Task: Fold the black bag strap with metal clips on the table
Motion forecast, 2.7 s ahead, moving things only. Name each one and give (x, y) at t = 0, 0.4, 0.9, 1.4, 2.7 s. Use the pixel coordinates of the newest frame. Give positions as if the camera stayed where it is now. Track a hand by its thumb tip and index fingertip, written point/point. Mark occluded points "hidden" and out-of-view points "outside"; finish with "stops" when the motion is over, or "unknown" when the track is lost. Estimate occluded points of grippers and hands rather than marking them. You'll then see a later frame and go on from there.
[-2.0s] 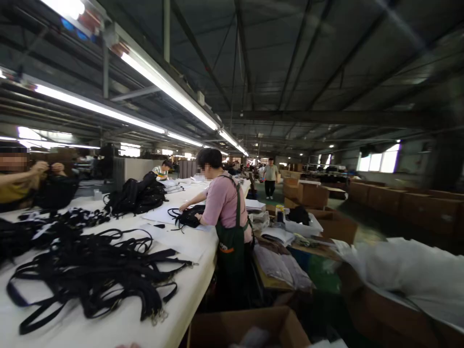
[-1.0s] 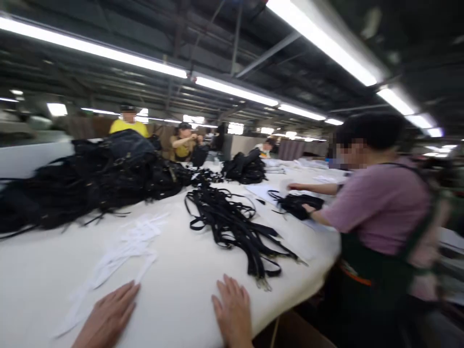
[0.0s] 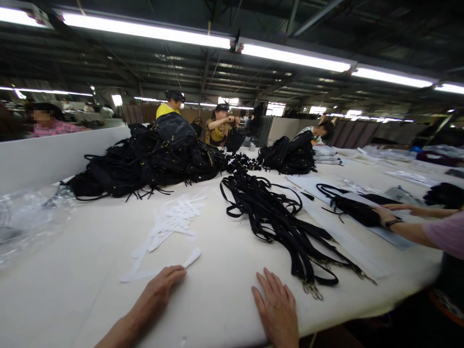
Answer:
small bunch of white paper strips: (189, 260) (187, 268) (202, 292) (190, 293) (175, 302)
left hand: (172, 280)/(186, 274) (178, 270)/(182, 258) (202, 298)/(208, 296) (194, 293)/(199, 302) (187, 296)/(190, 303)
right hand: (256, 290)/(258, 275) (241, 286)/(241, 271) (205, 274)/(207, 280) (200, 276)/(200, 278) (196, 278)/(197, 283)

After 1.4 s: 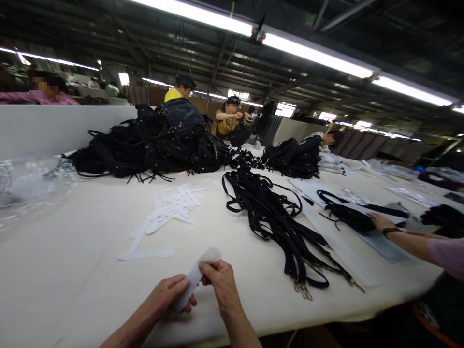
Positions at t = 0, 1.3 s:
small bunch of white paper strips: (194, 278) (178, 285)

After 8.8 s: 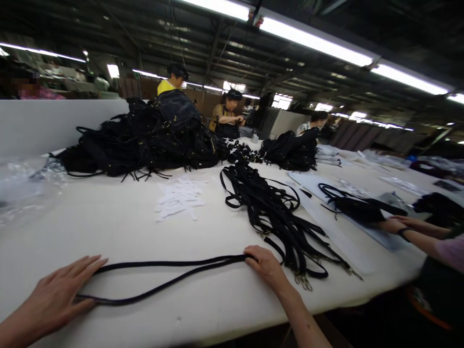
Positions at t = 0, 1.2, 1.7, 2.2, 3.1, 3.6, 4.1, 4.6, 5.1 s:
black bag strap with metal clips: (174, 273) (156, 270) (152, 268) (156, 272) (160, 273) (161, 267) (172, 267) (169, 274) (151, 282)
right hand: (247, 259)/(242, 253) (197, 279)/(185, 273) (201, 274)/(197, 275) (192, 262)/(190, 265) (198, 272)/(199, 266) (206, 268)/(205, 267) (209, 270)/(205, 262) (212, 276)/(210, 276) (189, 270)/(184, 271)

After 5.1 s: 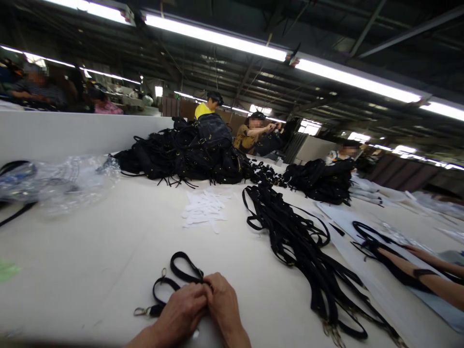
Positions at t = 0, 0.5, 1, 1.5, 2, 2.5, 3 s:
black bag strap with metal clips: (176, 286) (190, 285) (192, 292) (168, 294) (169, 294) (171, 295) (174, 294)
left hand: (206, 308)/(211, 307) (176, 298)/(180, 299) (181, 296)/(182, 298) (153, 264)/(160, 249) (160, 285)/(171, 271) (170, 280)/(176, 281) (165, 295)/(171, 280)
right hand: (210, 285)/(206, 284) (207, 287)/(203, 286) (196, 304)/(196, 279) (189, 293)/(185, 289) (189, 294)/(186, 289) (190, 292)/(187, 294) (193, 292)/(191, 292)

